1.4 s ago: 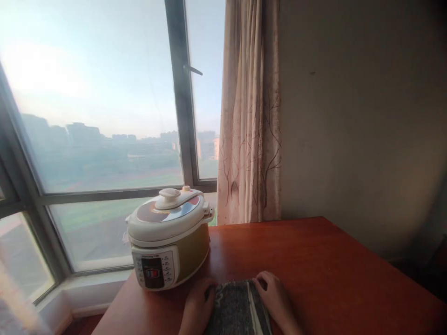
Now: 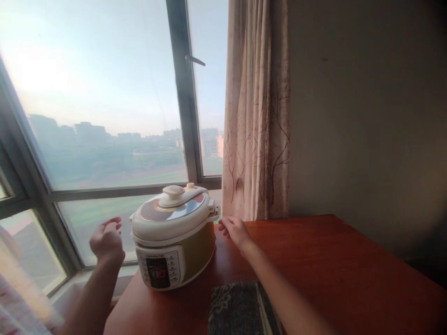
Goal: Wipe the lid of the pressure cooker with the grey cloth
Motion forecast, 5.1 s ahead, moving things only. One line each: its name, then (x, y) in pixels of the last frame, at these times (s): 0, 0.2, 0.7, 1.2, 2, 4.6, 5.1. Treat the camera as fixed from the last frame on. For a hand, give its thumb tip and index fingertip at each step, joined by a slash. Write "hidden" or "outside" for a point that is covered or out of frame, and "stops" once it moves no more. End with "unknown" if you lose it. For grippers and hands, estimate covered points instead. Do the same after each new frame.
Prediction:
white and gold pressure cooker: (175, 238) (175, 238) (176, 239) (197, 235) (241, 235) stops
grey patterned cloth: (242, 310) (242, 310) (242, 310) (242, 310) (242, 310) (242, 310) (268, 295)
right hand: (219, 216)/(217, 227) (212, 216)/(213, 226) (214, 215)/(216, 225) (238, 212)/(240, 219) (281, 212)/(284, 219) (269, 333)/(266, 296) unknown

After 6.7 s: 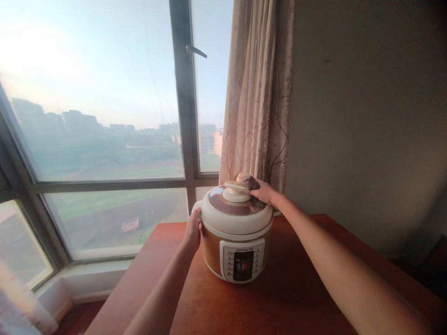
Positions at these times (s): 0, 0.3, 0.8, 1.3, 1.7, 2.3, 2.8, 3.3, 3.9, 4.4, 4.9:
white and gold pressure cooker: (236, 232) (236, 231) (235, 243) (237, 255) stops
grey patterned cloth: (252, 186) (254, 188) (256, 197) (267, 230) (260, 203) (252, 186) (253, 187) (260, 200) (263, 223) (262, 215) (261, 202)
left hand: (202, 209)/(207, 208) (202, 209)/(207, 208) (197, 217)/(203, 217) (198, 219)/(204, 216) (194, 222)/(190, 213) stops
right hand: (249, 192)/(243, 181) (253, 195)/(248, 192) (255, 207)/(251, 201) (270, 264)/(262, 224) (263, 216)/(255, 197) (252, 191)/(251, 192) (253, 194)/(248, 191) (260, 209)/(251, 191) (266, 250)/(252, 214) (267, 233)/(256, 206) (262, 210)/(257, 193)

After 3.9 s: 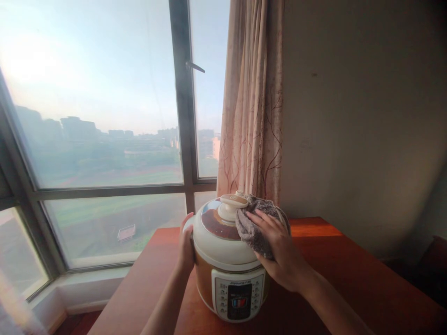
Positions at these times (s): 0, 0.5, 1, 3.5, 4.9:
grey patterned cloth: (257, 225) (256, 218) (256, 206) hidden (249, 192)
left hand: (192, 224)/(192, 215) (192, 224)/(192, 215) (191, 225)/(192, 215) (203, 226)/(209, 215) (201, 227)/(207, 215)
right hand: (259, 250)/(246, 217) (261, 234)/(250, 209) (257, 213)/(252, 197) unknown

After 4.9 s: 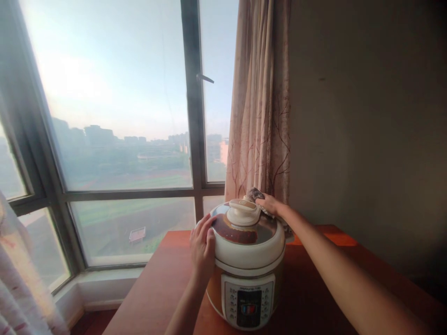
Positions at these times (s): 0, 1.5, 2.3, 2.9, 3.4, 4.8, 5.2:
grey patterned cloth: (257, 196) (262, 253) (249, 214) (242, 194) (265, 210) (250, 202) (241, 212)
right hand: (256, 201)/(253, 202) (254, 296)/(248, 248) unknown

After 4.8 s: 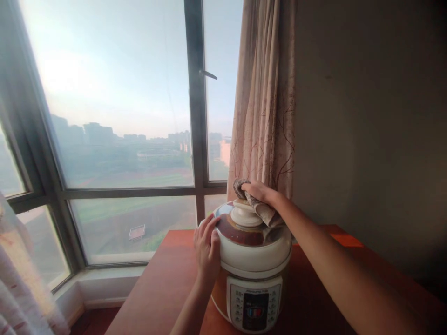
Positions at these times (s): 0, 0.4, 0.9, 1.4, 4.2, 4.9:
grey patterned cloth: (256, 202) (246, 212) (276, 213) (269, 201) hidden (218, 238)
right hand: (243, 189)/(245, 196) (226, 229)/(222, 218) (273, 217)/(263, 202) (256, 189)/(258, 187) (275, 212)/(270, 206) (274, 212)/(268, 207)

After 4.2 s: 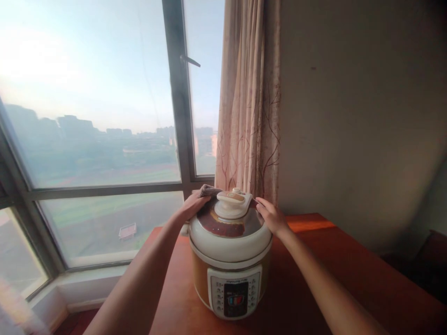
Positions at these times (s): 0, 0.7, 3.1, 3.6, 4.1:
grey patterned cloth: hidden (197, 234) hidden (236, 191) (201, 196)

